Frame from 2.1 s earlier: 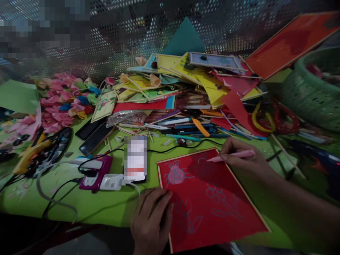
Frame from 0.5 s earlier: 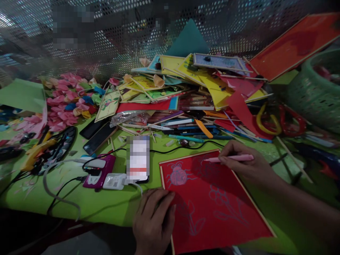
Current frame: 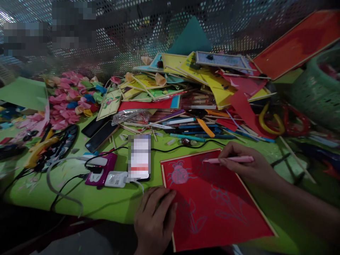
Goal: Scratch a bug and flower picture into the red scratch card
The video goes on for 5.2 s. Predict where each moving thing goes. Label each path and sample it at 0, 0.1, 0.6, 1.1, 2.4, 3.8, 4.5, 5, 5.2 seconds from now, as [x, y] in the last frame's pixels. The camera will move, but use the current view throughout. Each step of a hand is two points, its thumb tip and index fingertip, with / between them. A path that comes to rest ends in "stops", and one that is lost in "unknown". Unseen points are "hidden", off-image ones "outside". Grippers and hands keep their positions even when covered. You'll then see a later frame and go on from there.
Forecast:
pink pen: [229, 160] [229, 160] [228, 161] [228, 161] [229, 159] [232, 157] [235, 157] stops
right hand: [219, 159]/[224, 163] [218, 159]/[223, 163] [219, 161]/[223, 165] [219, 160]/[223, 164] [219, 158]/[224, 162] [222, 155]/[229, 160] [224, 154]/[232, 159] stops

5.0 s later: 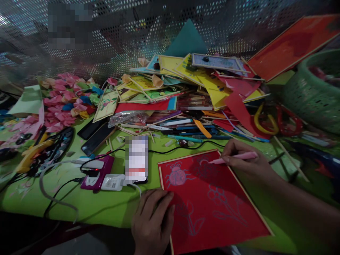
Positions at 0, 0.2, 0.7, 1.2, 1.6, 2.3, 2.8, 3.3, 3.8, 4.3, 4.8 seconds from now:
pink pen: [233, 159] [233, 158] [230, 158] [228, 158] [226, 160] [226, 162] [226, 161] [225, 163] [224, 162] [227, 160] [228, 159]
right hand: [221, 156]/[228, 160] [222, 156]/[228, 160] [220, 155]/[226, 160] [219, 156]/[225, 161] [217, 159]/[221, 162] [216, 162]/[219, 165] [217, 160]/[221, 163] [216, 162]/[220, 166] [215, 162]/[219, 165] [217, 158]/[221, 162] [219, 157]/[224, 162]

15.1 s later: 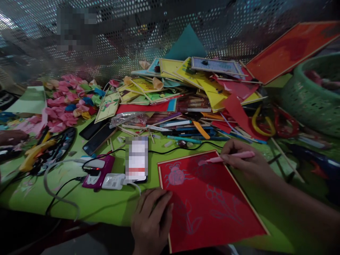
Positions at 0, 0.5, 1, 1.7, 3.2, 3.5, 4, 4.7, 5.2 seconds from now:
pink pen: [230, 157] [226, 162] [225, 163] [224, 164] [222, 166] [223, 165] [226, 163] [224, 164] [224, 165]
right hand: [219, 154]/[226, 158] [216, 161]/[221, 164] [215, 161]/[221, 164] [214, 162]/[220, 166] [212, 167]/[218, 170] [213, 165]/[220, 168] [216, 161]/[223, 166] [215, 163]/[222, 167] [213, 165]/[220, 168]

